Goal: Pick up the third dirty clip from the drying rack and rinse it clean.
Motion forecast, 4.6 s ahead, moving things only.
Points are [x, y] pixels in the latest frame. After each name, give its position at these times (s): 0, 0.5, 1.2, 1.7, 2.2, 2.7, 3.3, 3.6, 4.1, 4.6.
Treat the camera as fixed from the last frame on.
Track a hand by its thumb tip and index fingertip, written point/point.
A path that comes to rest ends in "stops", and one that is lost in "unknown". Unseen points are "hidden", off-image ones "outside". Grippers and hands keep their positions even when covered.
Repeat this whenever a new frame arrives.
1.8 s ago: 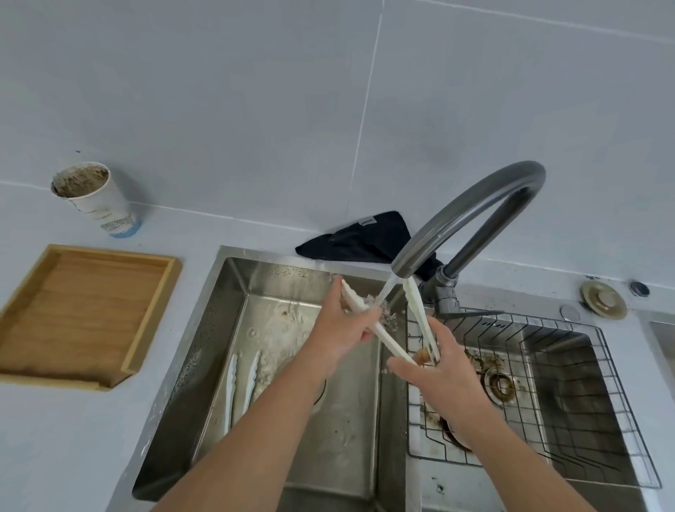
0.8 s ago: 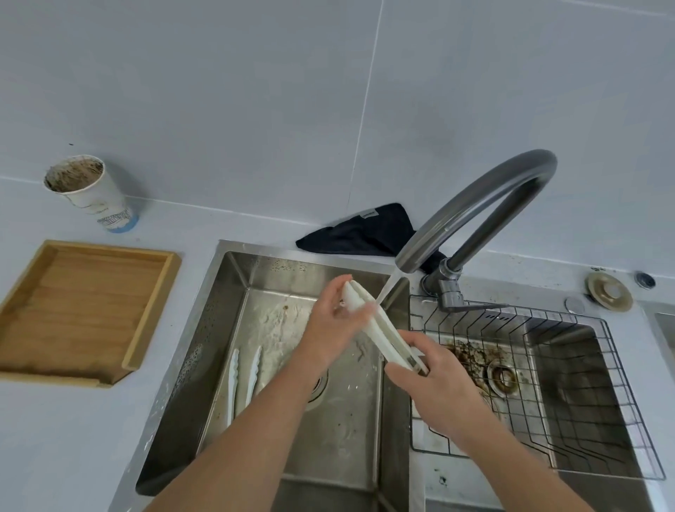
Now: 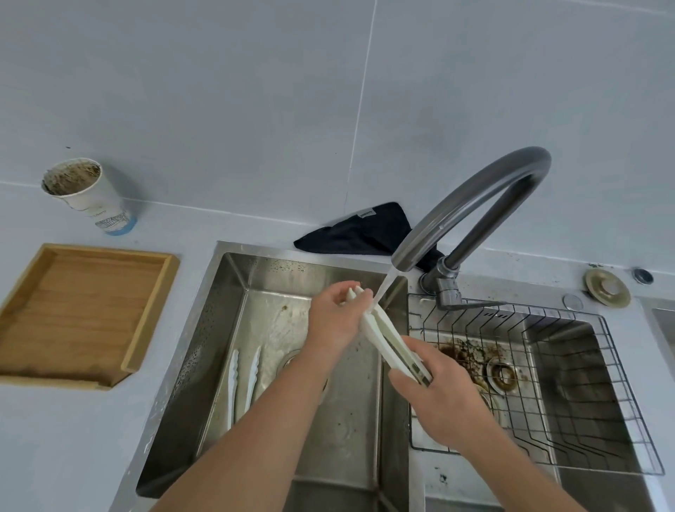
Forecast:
white plastic tongs: [388, 338] [379, 326] [369, 316] [372, 310] [400, 339] [396, 341] [400, 340] [395, 350] [345, 399] [286, 426]
left hand: [373, 292]/[365, 282] [359, 289]/[358, 277] [352, 302]/[358, 299] [360, 312]/[363, 319] [365, 306]/[370, 319] [352, 288]/[362, 310] [388, 340]/[386, 323] [375, 345]/[363, 312] [328, 387]/[311, 350] [274, 434]/[269, 392]
right hand: [392, 366]/[391, 334] [394, 348]/[384, 350] [391, 334]/[372, 369] [390, 329]/[380, 365] [423, 345]/[392, 379] [423, 355]/[402, 405] [426, 345]/[386, 371] [429, 344]/[399, 354] [360, 401]/[370, 366] [292, 437]/[318, 399]

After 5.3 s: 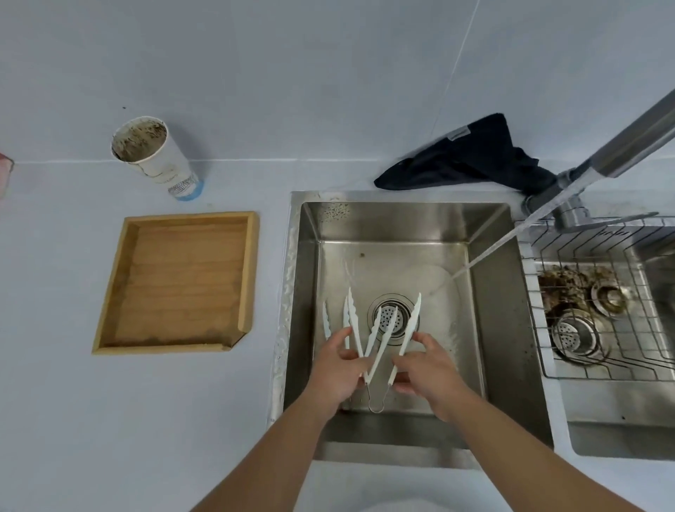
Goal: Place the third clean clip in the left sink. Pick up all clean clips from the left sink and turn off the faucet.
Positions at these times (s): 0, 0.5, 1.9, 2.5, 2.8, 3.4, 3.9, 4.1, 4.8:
white plastic tongs: [380, 348] [373, 351] [360, 350] [368, 344] [387, 338] [429, 319] [445, 293] [444, 288] [463, 280]
white plastic tongs: [336, 329] [336, 329] [352, 345] [361, 340] [379, 333] [421, 317] [433, 291] [431, 286] [448, 278]
white plastic tongs: [377, 340] [377, 340] [358, 342] [367, 336] [386, 330] [430, 318] [444, 292] [445, 286] [467, 276]
left hand: [376, 360]/[356, 326] [359, 359]/[354, 338] [353, 357]/[338, 341] [359, 351]/[345, 329] [382, 342]/[369, 314] [413, 324]/[399, 298] [426, 302]/[403, 271] [425, 297]/[404, 268] [444, 291]/[424, 256]
right hand: [390, 364]/[402, 335] [371, 365]/[388, 342] [369, 362]/[377, 346] [371, 356]/[372, 347] [391, 346]/[393, 338] [440, 326]/[434, 316] [474, 253]/[454, 259] [467, 247]/[454, 248] [485, 238]/[476, 230]

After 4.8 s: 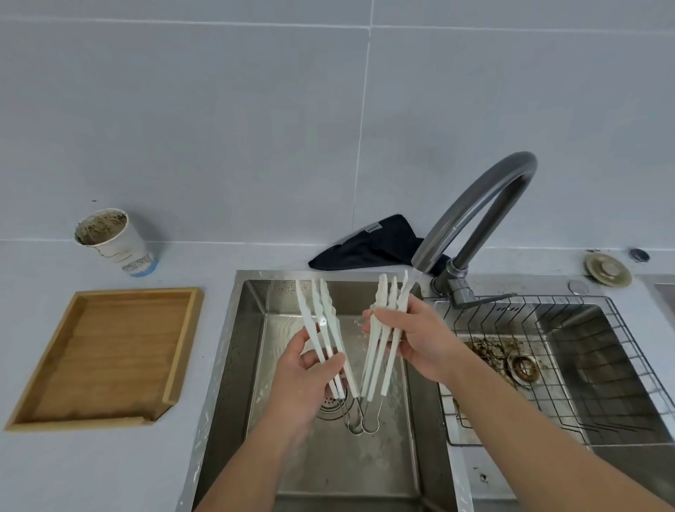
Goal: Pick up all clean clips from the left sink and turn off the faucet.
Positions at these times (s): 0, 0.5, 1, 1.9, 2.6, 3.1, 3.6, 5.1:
white plastic tongs: [360, 348] [365, 351] [366, 338] [434, 291] [429, 340] [426, 386] [432, 413] [405, 413]
white plastic tongs: [347, 347] [354, 348] [356, 334] [421, 287] [418, 336] [417, 382] [423, 409] [400, 411]
white plastic tongs: [355, 345] [362, 347] [362, 334] [426, 289] [424, 338] [423, 385] [429, 413] [402, 410]
left hand: [343, 359]/[330, 328] [346, 363]/[333, 328] [345, 349]/[334, 315] [400, 307]/[403, 294] [390, 314]/[409, 315] [394, 359]/[416, 370] [412, 392]/[421, 401] [386, 403]/[385, 384]
right hand: [373, 313]/[371, 306] [386, 319]/[376, 310] [391, 308]/[385, 296] [453, 265]/[460, 259] [452, 305]/[454, 295] [450, 343]/[449, 340] [454, 374]/[452, 373] [529, 300]/[503, 308]

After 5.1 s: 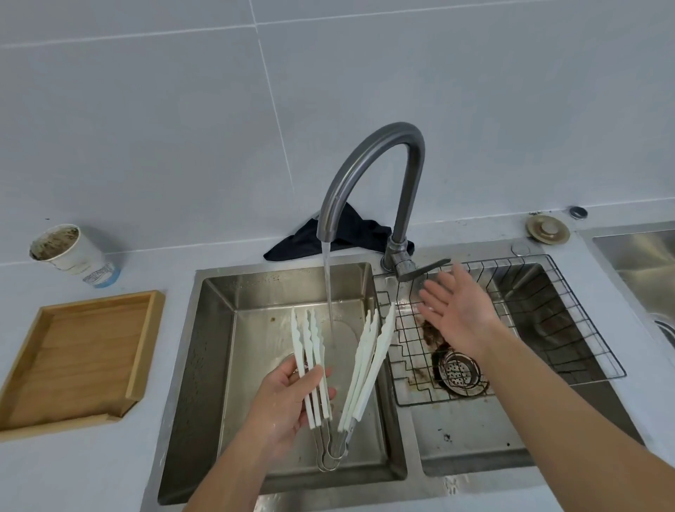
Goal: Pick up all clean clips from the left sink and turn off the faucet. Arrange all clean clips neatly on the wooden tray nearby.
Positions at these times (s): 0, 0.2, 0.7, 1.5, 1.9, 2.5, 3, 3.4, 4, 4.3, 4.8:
white plastic tongs: [342, 378] [343, 375] [341, 365] [347, 365] [300, 380] [149, 394] [57, 390] [60, 374] [83, 356] [78, 354] [75, 358]
white plastic tongs: [336, 377] [337, 373] [336, 363] [341, 364] [295, 379] [145, 394] [53, 390] [57, 375] [80, 356] [76, 354] [72, 358]
white plastic tongs: [339, 376] [340, 372] [338, 362] [343, 362] [297, 377] [148, 391] [55, 386] [59, 370] [83, 353] [76, 354] [72, 356]
left hand: [322, 371]/[323, 354] [321, 366]/[323, 352] [320, 358]/[321, 344] [326, 361]/[327, 349] [283, 374]/[289, 365] [129, 388]/[138, 378] [37, 386]/[47, 375] [41, 368]/[50, 360] [62, 347]/[70, 338] [57, 346]/[63, 338] [39, 353]/[47, 337]
right hand: [449, 262]/[437, 274] [466, 247]/[449, 262] [462, 229]/[445, 247] [383, 339]/[379, 334] [316, 385]/[312, 376] [161, 400]/[161, 392] [67, 393]/[79, 376] [70, 379]/[84, 367] [87, 361]/[108, 347] [82, 359]/[103, 346] [90, 363]/[121, 333]

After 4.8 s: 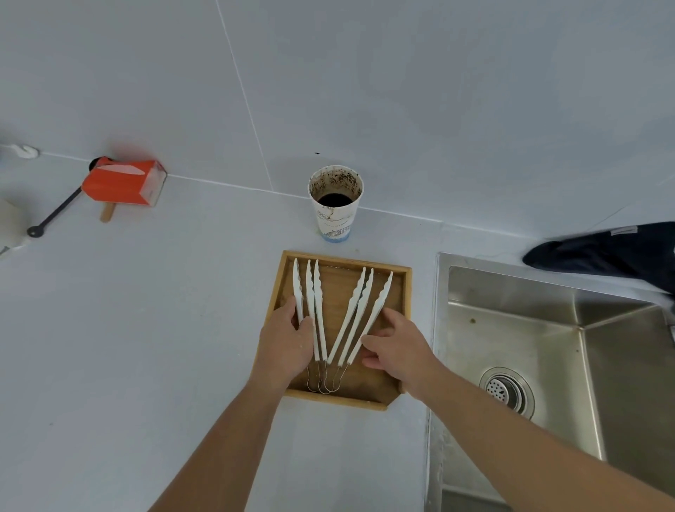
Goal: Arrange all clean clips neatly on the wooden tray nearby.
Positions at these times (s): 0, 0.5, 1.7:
right hand: [361, 338]/[373, 307] [364, 321]/[360, 308] [368, 317]/[363, 316]

